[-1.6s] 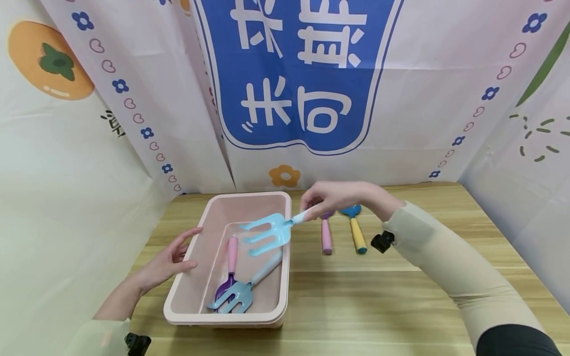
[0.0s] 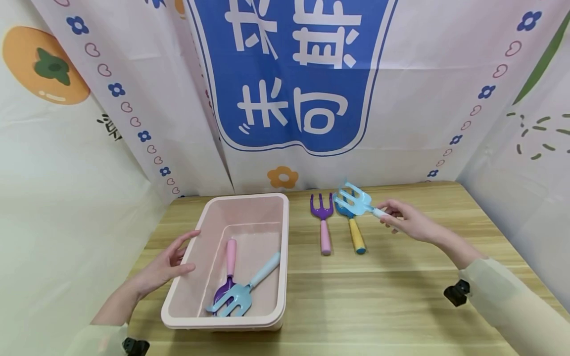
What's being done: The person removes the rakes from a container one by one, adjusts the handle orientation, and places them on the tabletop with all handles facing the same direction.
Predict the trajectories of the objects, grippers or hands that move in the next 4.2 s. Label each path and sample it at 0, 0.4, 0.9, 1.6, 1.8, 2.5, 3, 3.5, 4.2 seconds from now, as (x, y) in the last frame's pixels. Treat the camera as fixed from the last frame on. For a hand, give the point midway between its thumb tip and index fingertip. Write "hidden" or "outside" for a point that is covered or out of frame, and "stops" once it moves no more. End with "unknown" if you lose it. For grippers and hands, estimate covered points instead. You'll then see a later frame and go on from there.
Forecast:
light blue toy rake: (371, 209) (377, 208) (386, 211) (386, 217) (385, 217) (381, 217) stops
right hand: (370, 214) (374, 213) (380, 214) (379, 218) (378, 217) (376, 222) (373, 221) (369, 210) (322, 199)

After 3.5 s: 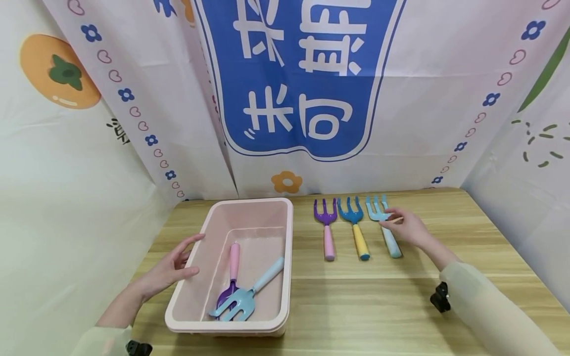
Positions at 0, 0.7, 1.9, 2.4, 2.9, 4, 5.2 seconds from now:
light blue toy rake: (252, 291) (252, 291) (252, 291) (252, 291) (253, 291) (253, 286) (251, 264)
right hand: (373, 216) (327, 203) (240, 255) (242, 271) (250, 280) (254, 279) (254, 254)

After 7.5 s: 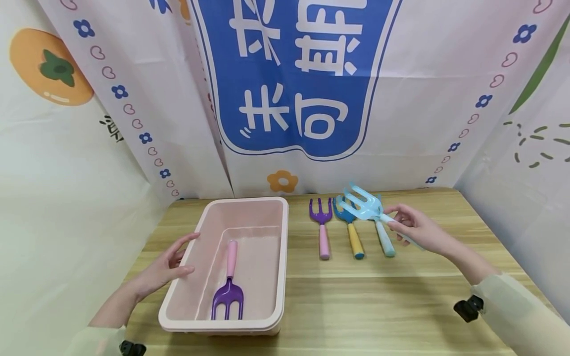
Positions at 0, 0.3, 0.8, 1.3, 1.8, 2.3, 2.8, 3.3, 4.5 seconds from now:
light blue toy rake: (380, 216) (391, 216) (407, 213) (415, 219) (413, 222) (411, 223) stops
right hand: (377, 219) (386, 217) (402, 215) (407, 218) (406, 221) (404, 224) (396, 211) (361, 204) (273, 210)

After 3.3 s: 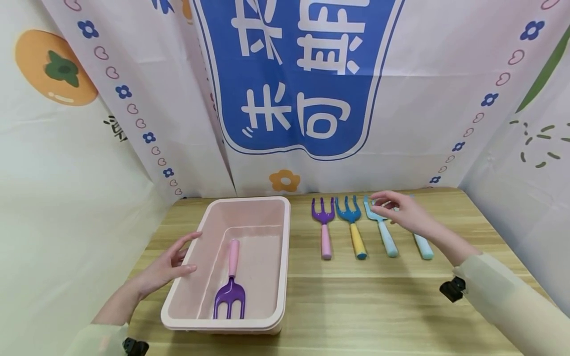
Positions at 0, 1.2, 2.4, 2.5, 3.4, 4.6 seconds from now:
right hand: (363, 204) (274, 209) (221, 258) (220, 260) (217, 276) (217, 284)

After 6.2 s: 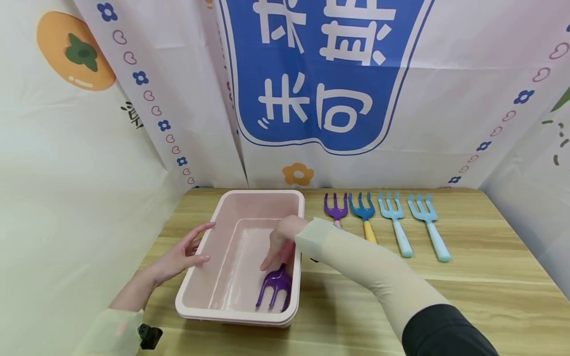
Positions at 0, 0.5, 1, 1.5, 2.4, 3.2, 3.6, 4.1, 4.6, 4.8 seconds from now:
purple toy rake with pink handle: (283, 266) (285, 263) (284, 265) (282, 271) (278, 240) (322, 220) (349, 217) (386, 219) (422, 221) (432, 221)
right hand: (264, 264) (267, 255) (275, 254) (278, 259) (278, 234) (323, 219) (348, 218) (385, 222) (418, 224) (429, 222)

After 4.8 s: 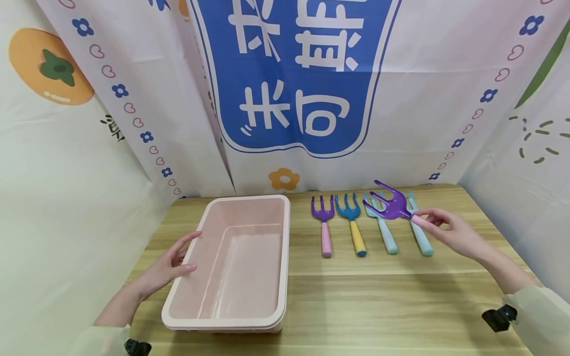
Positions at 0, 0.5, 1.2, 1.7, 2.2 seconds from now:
purple toy rake with pink handle: (411, 218) (428, 206) (439, 212) (444, 214) (448, 219)
right hand: (408, 219) (423, 207) (432, 211) (437, 213) (442, 217)

